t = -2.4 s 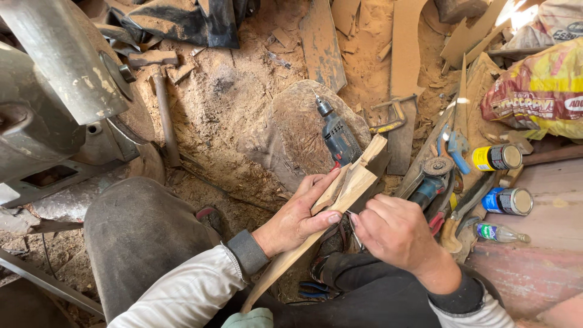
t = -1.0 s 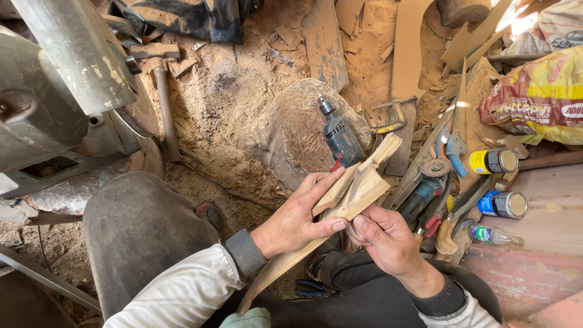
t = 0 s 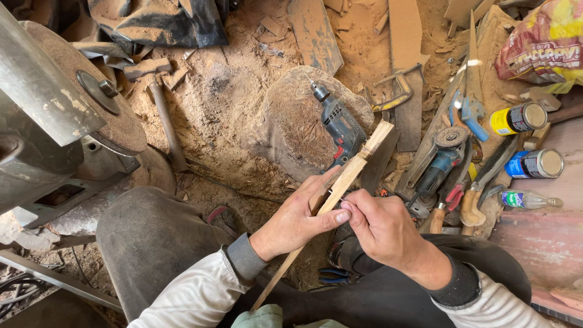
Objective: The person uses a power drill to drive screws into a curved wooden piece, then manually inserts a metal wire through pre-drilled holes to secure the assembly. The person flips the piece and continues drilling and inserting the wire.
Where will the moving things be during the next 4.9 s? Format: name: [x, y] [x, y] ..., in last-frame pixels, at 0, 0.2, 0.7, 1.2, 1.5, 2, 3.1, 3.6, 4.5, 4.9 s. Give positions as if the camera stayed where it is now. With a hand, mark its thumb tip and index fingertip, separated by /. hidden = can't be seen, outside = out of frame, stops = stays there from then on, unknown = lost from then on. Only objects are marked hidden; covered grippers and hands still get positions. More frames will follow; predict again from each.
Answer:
curved wooden sheath with small wooden block: [321, 214] [323, 215] [321, 208] [312, 199] [315, 201] [312, 204] [314, 189] [315, 174] [300, 170] [322, 161]
bent metal wire: [346, 200] [353, 194] [343, 194] [334, 193] [337, 202] [332, 203] hidden hidden [283, 162] [298, 188]
left hand: [346, 219]/[339, 166] [343, 225]/[339, 168] [327, 220]/[333, 157] [328, 212]/[327, 149] [322, 212]/[329, 149] [319, 218]/[325, 154] [331, 229]/[298, 152] [330, 212]/[332, 165] [287, 147]/[289, 137] [310, 166]/[308, 137]
right hand: [345, 207]/[346, 203] [352, 212]/[349, 200] [346, 201]/[339, 216] [349, 205]/[346, 205] [343, 210]/[344, 202] [336, 210]/[339, 204] [354, 202]/[344, 183] [354, 197]/[341, 186] [310, 202]/[312, 172] [335, 174]/[338, 145]

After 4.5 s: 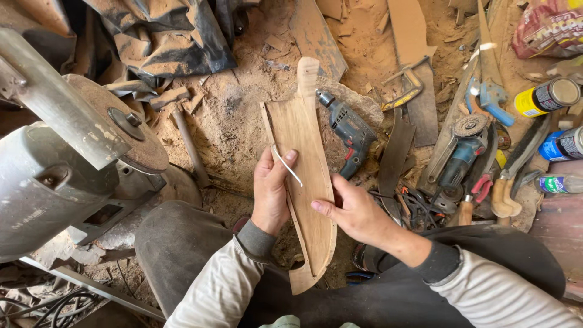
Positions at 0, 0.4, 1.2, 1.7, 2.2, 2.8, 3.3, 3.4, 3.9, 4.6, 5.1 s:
curved wooden sheath with small wooden block: [305, 173] [324, 162] [369, 113] [312, 83] [325, 105] [380, 83] [347, 102] [357, 102] [372, 96] [350, 96] [299, 89]
bent metal wire: [288, 167] [304, 190] [313, 170] [318, 158] [282, 160] hidden hidden hidden [394, 192] [363, 198] [346, 183]
left hand: [290, 153]/[292, 144] [312, 167]/[309, 142] [325, 179]/[320, 164] [317, 162]/[318, 149] [312, 174]/[323, 190] [318, 187]/[296, 158] [323, 209]/[322, 148] [321, 208]/[325, 148] [319, 222]/[350, 162] [328, 186]/[334, 179] [300, 164]/[304, 159]
right hand: [317, 202]/[318, 174] [336, 173]/[338, 145] [372, 148]/[354, 127] [404, 141]/[406, 119] [344, 159]/[317, 151] [353, 149]/[359, 132] [346, 152]/[357, 142] [361, 149]/[373, 134] [385, 155]/[365, 132] [353, 158]/[343, 138] [351, 150]/[356, 163]

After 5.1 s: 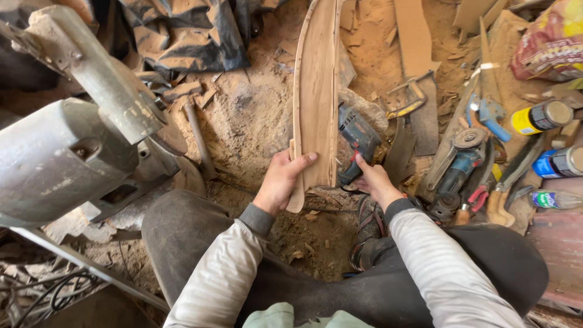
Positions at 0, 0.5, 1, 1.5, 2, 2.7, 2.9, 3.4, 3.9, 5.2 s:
curved wooden sheath with small wooden block: [317, 87] [304, 108] [304, 105] [297, 120] [290, 121] [393, 135] [394, 147] [305, 98] [237, 119] [317, 125]
bent metal wire: [356, 177] [343, 165] [331, 155] [333, 149] [328, 149] hidden hidden hidden [222, 189] [350, 156]
blue-grey power drill: [357, 134] [357, 134] [357, 134] [357, 134] [362, 124] [549, 162] [556, 145] [542, 150] [508, 120] [487, 131]
left hand: [313, 157]/[316, 154] [310, 158]/[309, 157] [310, 157]/[307, 152] [305, 161]/[303, 159] [300, 163]/[300, 162] [318, 160]/[320, 130] [320, 166]/[326, 138] [316, 149]/[313, 138] [270, 165]/[276, 171] [322, 164]/[325, 165]
right hand: [357, 151]/[360, 165] [355, 149]/[365, 159] [336, 143]/[336, 152] [352, 149]/[353, 158] [368, 138]/[364, 140] [557, 159]/[549, 152] [540, 171]/[535, 165] [538, 170]/[530, 165] [488, 182]/[483, 165] [478, 192]/[470, 177]

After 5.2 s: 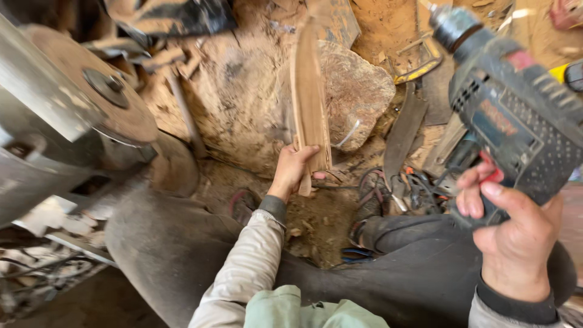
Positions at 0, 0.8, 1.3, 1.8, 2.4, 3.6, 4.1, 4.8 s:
curved wooden sheath with small wooden block: [310, 100] [334, 124] stops
blue-grey power drill: [515, 118] [373, 175] [367, 169] [367, 169] [367, 168] [356, 164] [359, 165] [354, 158]
left hand: [316, 146]/[319, 146] [333, 164]/[339, 165] stops
right hand: [494, 194]/[485, 174] [409, 221]/[403, 214] [403, 212]/[393, 201] [402, 212]/[392, 202] [404, 213]/[397, 206] [388, 202]/[389, 198] [388, 203]/[390, 199] [386, 193]/[389, 191]

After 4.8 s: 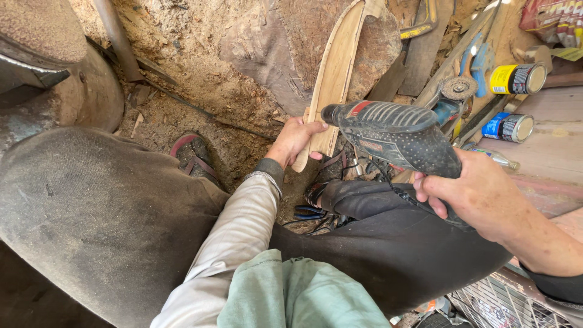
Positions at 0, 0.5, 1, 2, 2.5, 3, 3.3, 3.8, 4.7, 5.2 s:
blue-grey power drill: [394, 137] [392, 136] [393, 136] [386, 137] [384, 138] [379, 135] [378, 134] [379, 137] [375, 137] [383, 139]
right hand: [424, 185]/[422, 181] [419, 183]/[418, 181] [420, 185]/[413, 182] [411, 185]/[404, 183] [407, 188]/[403, 186] [404, 181]/[402, 182] [402, 180]/[399, 179] [403, 185]/[400, 183] [399, 182]/[395, 180] [407, 185]/[401, 182]

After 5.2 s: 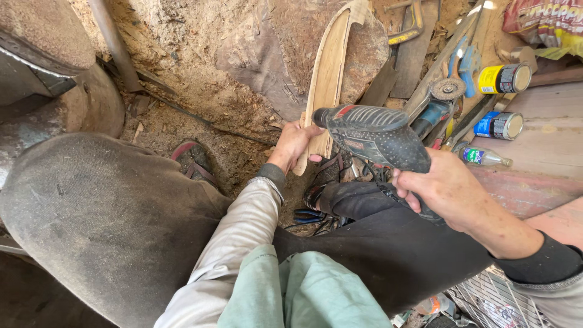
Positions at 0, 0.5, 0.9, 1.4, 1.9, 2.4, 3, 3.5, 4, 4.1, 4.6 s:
curved wooden sheath with small wooden block: [326, 80] [327, 79] [326, 73] outside outside [318, 29] [290, 40] [274, 35] [307, 43] [303, 49] [381, 139]
bent metal wire: hidden hidden [354, 121] [359, 94] [371, 130] [354, 107] [347, 109] [340, 111] [365, 129] [370, 133] [395, 185]
blue-grey power drill: [374, 137] [372, 138] [492, 107] [391, 78] [368, 83] [375, 78] [379, 76] [362, 81] [404, 86] stops
left hand: [321, 128]/[322, 126] [319, 128]/[321, 128] [321, 123]/[321, 120] [336, 92]/[331, 74] [372, 117]/[369, 63] [321, 113]/[318, 105] [314, 107]/[313, 99] [339, 116]/[340, 85] [365, 132]/[365, 95] [368, 135]/[368, 102] [347, 155]/[335, 131]
right hand: [399, 179]/[394, 177] [393, 179]/[390, 178] [497, 168]/[474, 151] [383, 107]/[372, 100] [357, 109]/[348, 100] [369, 101]/[363, 95] [370, 101]/[364, 101] [350, 105]/[339, 109] [373, 139]/[383, 107] [380, 136]/[388, 109] [433, 165]/[439, 145]

